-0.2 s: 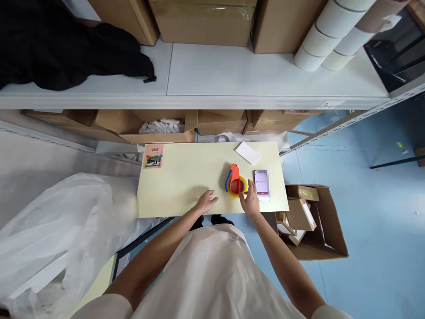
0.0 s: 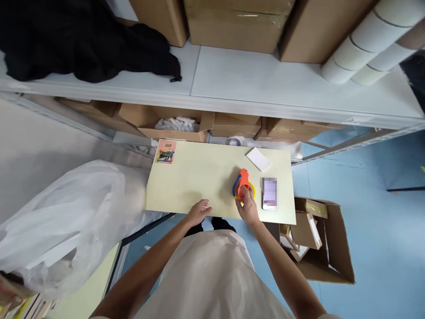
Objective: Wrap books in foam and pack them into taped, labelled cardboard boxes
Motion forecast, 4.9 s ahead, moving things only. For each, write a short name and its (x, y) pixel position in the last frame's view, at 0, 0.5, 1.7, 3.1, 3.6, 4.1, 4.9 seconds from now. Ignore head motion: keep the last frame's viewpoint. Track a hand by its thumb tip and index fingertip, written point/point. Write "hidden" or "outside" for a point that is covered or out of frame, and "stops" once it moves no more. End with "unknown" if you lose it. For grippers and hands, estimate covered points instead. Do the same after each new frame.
white foam sheet: hidden hidden outside (124, 187) (179, 187) (185, 187) (190, 189)
left hand: (213, 208)/(210, 202) (157, 235)/(159, 225) outside (48, 177)/(53, 170) (140, 169)/(145, 167) (160, 177)/(158, 164) (175, 206)/(178, 189)
right hand: (238, 199)/(241, 185) (184, 213)/(181, 210) outside (184, 177)/(194, 166) (219, 198)/(215, 194) (219, 201)/(218, 192) (211, 203)/(212, 191)

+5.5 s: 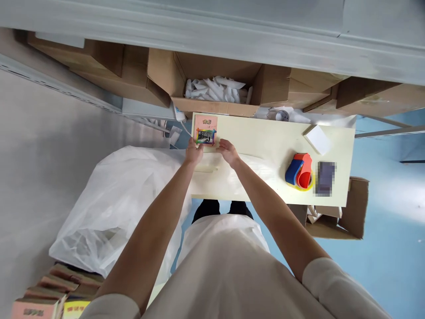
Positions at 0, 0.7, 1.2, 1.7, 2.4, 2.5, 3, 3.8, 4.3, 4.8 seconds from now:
white foam sheet: (222, 176) (222, 176) (222, 176) (232, 174) (234, 174) (234, 175) (242, 171) (236, 168) (236, 167) (252, 171)
small pink book: (205, 130) (243, 164) (261, 179) (262, 177) (263, 178) (263, 179) (276, 176) (254, 171) (253, 172) (266, 173)
left hand: (202, 143)/(198, 137) (232, 178)/(232, 174) (251, 189)/(252, 182) (252, 194)/(255, 183) (251, 195)/(256, 182) (251, 197)/(255, 183) (282, 191)/(279, 183) (243, 186)/(243, 173) (245, 182)/(242, 172) (261, 187)/(267, 183)
right hand: (215, 148)/(218, 140) (255, 167)/(251, 168) (271, 182)/(266, 183) (268, 187)/(275, 177) (272, 187)/(271, 181) (270, 187)/(270, 185) (276, 190)/(276, 186) (249, 192)/(244, 185) (262, 180)/(263, 175) (264, 186)/(267, 179)

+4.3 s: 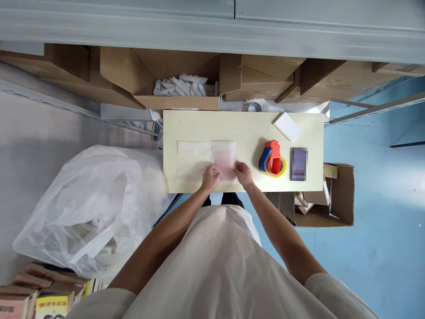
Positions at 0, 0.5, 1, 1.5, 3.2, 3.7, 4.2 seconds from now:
white foam sheet: (209, 159) (222, 161) (221, 160) (222, 162) (190, 138) (183, 129) (182, 130)
small pink book: (224, 163) (233, 162) (223, 162) (226, 163) (184, 138) (178, 131) (180, 133)
left hand: (219, 174)/(217, 165) (232, 176)/(239, 172) (213, 173)/(213, 166) (222, 182)/(222, 169) (187, 160)/(184, 157) (180, 153)/(175, 146) (178, 176)/(178, 168)
right hand: (235, 171)/(236, 165) (233, 174)/(236, 168) (221, 174)/(225, 168) (234, 173)/(235, 169) unknown

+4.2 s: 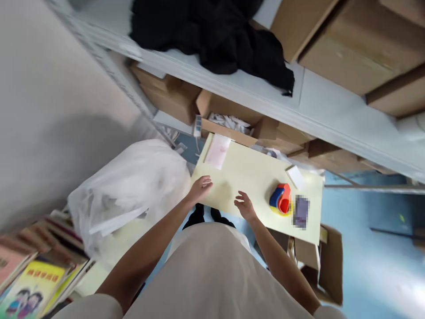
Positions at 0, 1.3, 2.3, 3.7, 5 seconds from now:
small brown cardboard box: hidden outside outside outside (269, 214)
left hand: (213, 184)/(212, 178) outside outside outside (239, 192)/(238, 194)

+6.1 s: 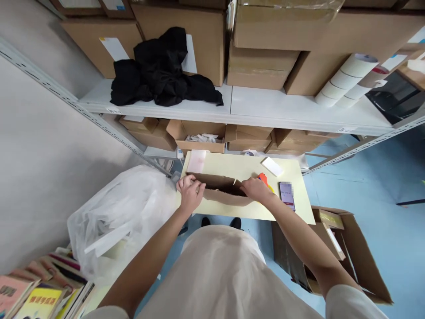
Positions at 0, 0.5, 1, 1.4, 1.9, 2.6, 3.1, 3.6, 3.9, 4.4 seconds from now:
left hand: (204, 185)/(202, 188) (206, 186)/(201, 168) (204, 191)/(204, 168) (203, 190)/(203, 167) (208, 189)/(203, 174) (211, 198)/(212, 179) (212, 199)/(215, 184) (209, 190)/(208, 186) (209, 189)/(202, 176) (210, 190)/(201, 173)
right hand: (242, 188)/(245, 189) (252, 180)/(254, 185) (252, 179)/(254, 178) (236, 196)/(237, 174) (235, 202)/(235, 172) (240, 184)/(245, 169) (243, 212)/(238, 200) (240, 193)/(241, 188) (238, 190)/(247, 167) (242, 191)/(239, 182)

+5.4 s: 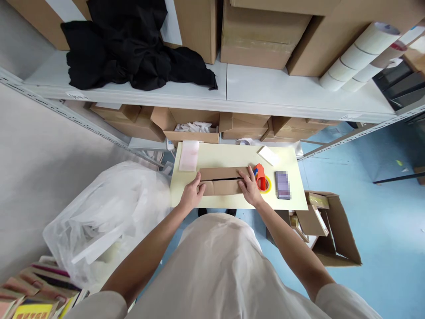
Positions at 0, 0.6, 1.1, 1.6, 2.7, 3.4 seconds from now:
orange and blue tape dispenser: (262, 179) (262, 179) (262, 179) (262, 179) (271, 159) (234, 169)
left hand: (204, 185)/(200, 171) (220, 197)/(217, 177) (220, 193)/(219, 175) (225, 191)/(224, 174) (226, 191)/(225, 175) (225, 187)/(225, 174)
right hand: (240, 182)/(238, 172) (236, 185)/(235, 173) (234, 193)/(235, 175) (238, 192)/(240, 174) (276, 167)/(276, 172) (243, 160)/(249, 169)

